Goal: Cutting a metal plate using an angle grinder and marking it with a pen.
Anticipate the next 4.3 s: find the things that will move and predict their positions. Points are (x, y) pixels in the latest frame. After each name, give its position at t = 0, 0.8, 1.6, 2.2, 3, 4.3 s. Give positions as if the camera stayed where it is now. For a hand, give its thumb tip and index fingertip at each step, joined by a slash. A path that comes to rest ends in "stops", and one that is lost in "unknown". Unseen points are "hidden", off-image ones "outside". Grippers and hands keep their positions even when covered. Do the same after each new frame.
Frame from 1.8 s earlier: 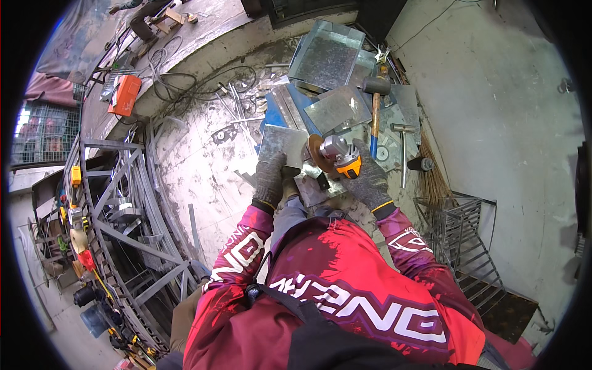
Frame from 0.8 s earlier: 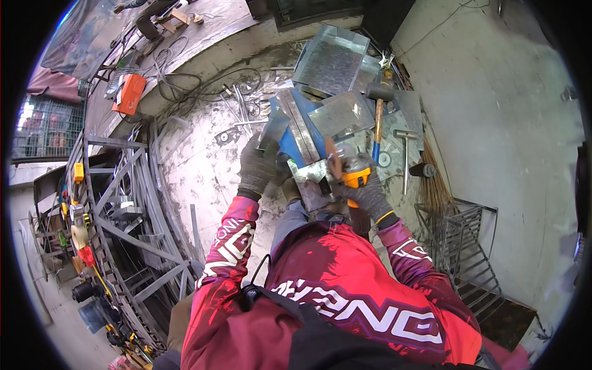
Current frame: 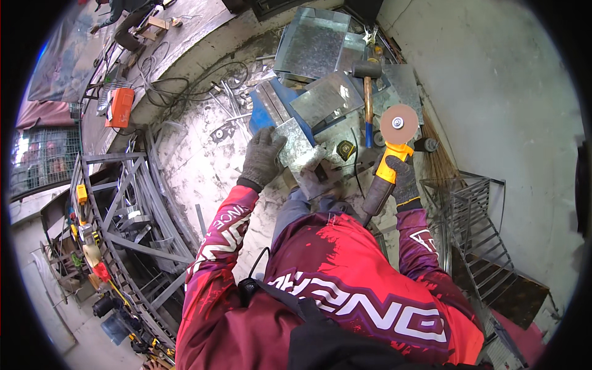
orange angle grinder: (393, 157) (399, 165) (399, 149) (398, 146) (406, 145) (397, 137)
left hand: (275, 151)/(283, 136) (393, 207)/(385, 174) (332, 217)/(329, 209) (309, 233)/(306, 227) (297, 218)/(296, 213) (300, 185)/(287, 171)
right hand: (387, 159)/(386, 151) (408, 169)/(394, 156) (389, 155)/(395, 151) (387, 149)/(395, 148) (401, 146)/(407, 139) (395, 144)/(405, 130)

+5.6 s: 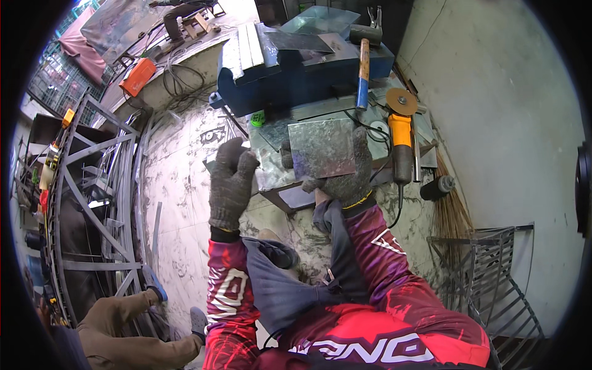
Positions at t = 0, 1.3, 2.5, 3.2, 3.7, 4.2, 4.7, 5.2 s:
small square metal plate: (242, 54) (266, 128) (310, 175) (306, 181) (295, 187) (291, 184) (299, 188) (306, 191)
small square metal plate: (321, 148) (327, 145) (308, 176) (304, 181) (301, 183) (299, 181) (305, 185) (307, 189)
left hand: (255, 156)/(246, 141) (283, 153)/(260, 113) (297, 211)/(298, 159) (290, 225)/(273, 150) (288, 226)/(270, 154) (284, 227)/(251, 156) (287, 230)/(263, 169) (297, 228)/(286, 164)
right hand: (371, 129)/(310, 125) (372, 128)/(318, 122) (329, 162)/(290, 153) (336, 164)/(286, 157) (336, 163)/(282, 160) (331, 159)/(274, 159) (323, 166)/(266, 166) (328, 170)/(281, 158)

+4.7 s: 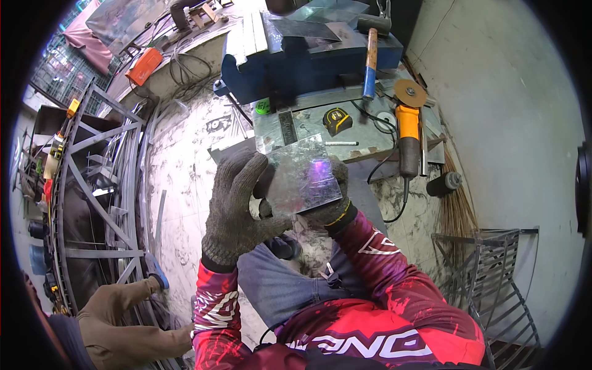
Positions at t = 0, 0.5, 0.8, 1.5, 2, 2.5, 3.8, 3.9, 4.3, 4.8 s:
small square metal plate: (298, 176) (304, 178) (303, 180) (283, 192) (250, 185) (271, 222) (276, 185) (286, 171) (291, 193) (300, 195)
small square metal plate: (307, 175) (310, 179) (309, 181) (283, 192) (272, 189) (307, 125) hidden hidden (297, 128) (297, 128)
larger rectangular metal plate: (305, 29) (305, 29) (305, 29) (305, 29) (305, 29) (305, 29) (304, 97) (311, 140) (307, 188) (312, 190)
left hand: (287, 220)/(263, 156) (297, 218)/(286, 151) (297, 220)/(281, 156) (287, 227)/(267, 172) (266, 220)/(234, 171) (275, 253)/(249, 212) (287, 217)/(247, 171) (296, 204)/(265, 154) (288, 231)/(266, 180) (298, 233)/(284, 182)
right hand: (325, 155)/(268, 154) (331, 160)/(284, 147) (342, 159)/(284, 146) (280, 212)/(274, 184) (273, 210)/(269, 179) (311, 127)/(313, 122) (314, 119)/(314, 127) (302, 190)/(299, 184) (308, 226)/(295, 195) (306, 204)/(300, 192)

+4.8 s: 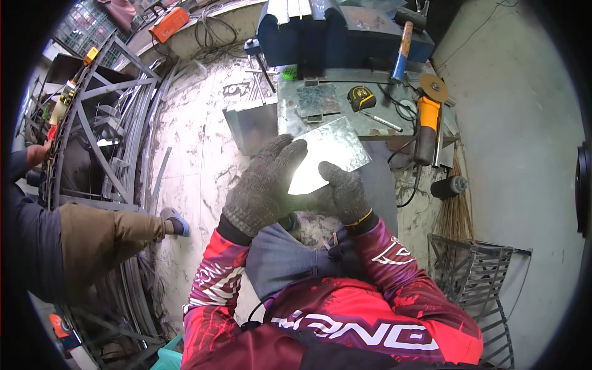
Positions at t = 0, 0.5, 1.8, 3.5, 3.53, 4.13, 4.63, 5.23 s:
small square metal plate: (313, 162) (315, 161) (329, 153) stops
larger rectangular metal plate: (328, 154) (318, 156) (318, 152) (319, 152) (318, 152) (315, 154) (324, 152) (327, 149)
left hand: (306, 198)/(301, 143) (307, 203)/(273, 137) (335, 216)/(298, 165) (325, 219)/(298, 172) (325, 220)/(297, 172) (325, 220)/(300, 173) (315, 202)/(292, 167) (309, 206)/(305, 172)
right hand: (316, 173)/(311, 161) (330, 169)/(322, 164) (338, 168)/(338, 161) (379, 149)/(340, 133) (379, 149)/(339, 133) unknown

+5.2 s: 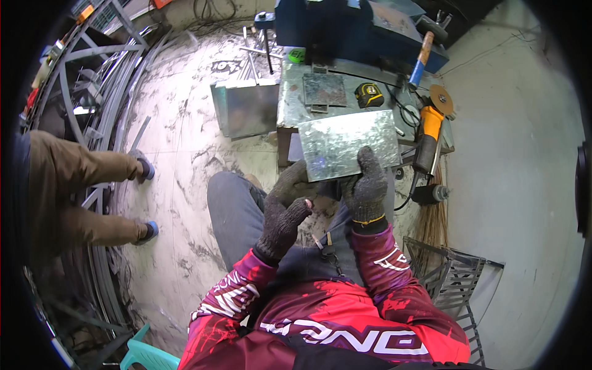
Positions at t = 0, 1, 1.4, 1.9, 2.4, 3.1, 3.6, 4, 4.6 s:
small square metal plate: (335, 147) (337, 161) (336, 162) (339, 164) (339, 168) (336, 169) (336, 171) (327, 172) (335, 174)
larger rectangular metal plate: (350, 144) (353, 158) (351, 157) (351, 158) (353, 161) (351, 162) (351, 163) (344, 165) (349, 166)
left hand: (314, 203)/(307, 163) (328, 194)/(322, 155) (332, 198)/(321, 157) (316, 185)/(294, 125) (321, 185)/(312, 139) (308, 176)/(305, 143) (306, 173)/(304, 148) (299, 181)/(300, 152) (305, 178)/(304, 149)
right hand: (367, 148)/(353, 137) (337, 196)/(346, 145) (327, 199)/(340, 148) (341, 181)/(354, 147) (338, 184)/(356, 159) (376, 162)/(362, 145) (362, 171)/(360, 142) (343, 164)/(350, 129) (352, 183)/(342, 144)

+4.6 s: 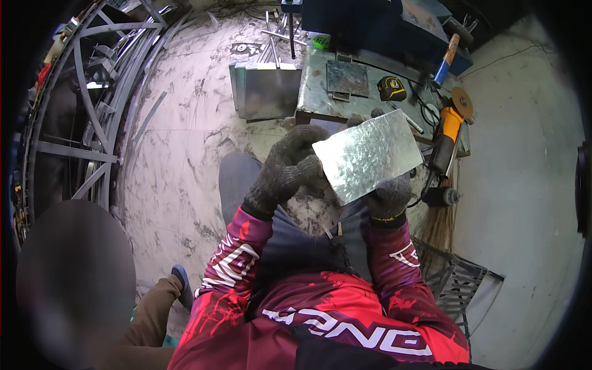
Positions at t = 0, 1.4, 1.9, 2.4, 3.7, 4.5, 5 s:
small square metal plate: (353, 163) (343, 162) (341, 160) (342, 157) (335, 160) (358, 195) (359, 194)
larger rectangular metal plate: (368, 156) (359, 157) (357, 154) (359, 152) (351, 154) (371, 195) (371, 195)
left hand: (322, 164)/(323, 135) (308, 142)/(316, 132) (294, 164)/(288, 107) (334, 198)/(332, 158) (332, 195)/(333, 156) (343, 214)/(355, 193) (345, 215)/(353, 195)
right hand: (370, 173)/(363, 134) (359, 166)/(347, 127) (345, 162)/(353, 125) (331, 181)/(333, 150) (398, 180)/(412, 136) (393, 110)/(395, 98) (390, 92)/(390, 84)

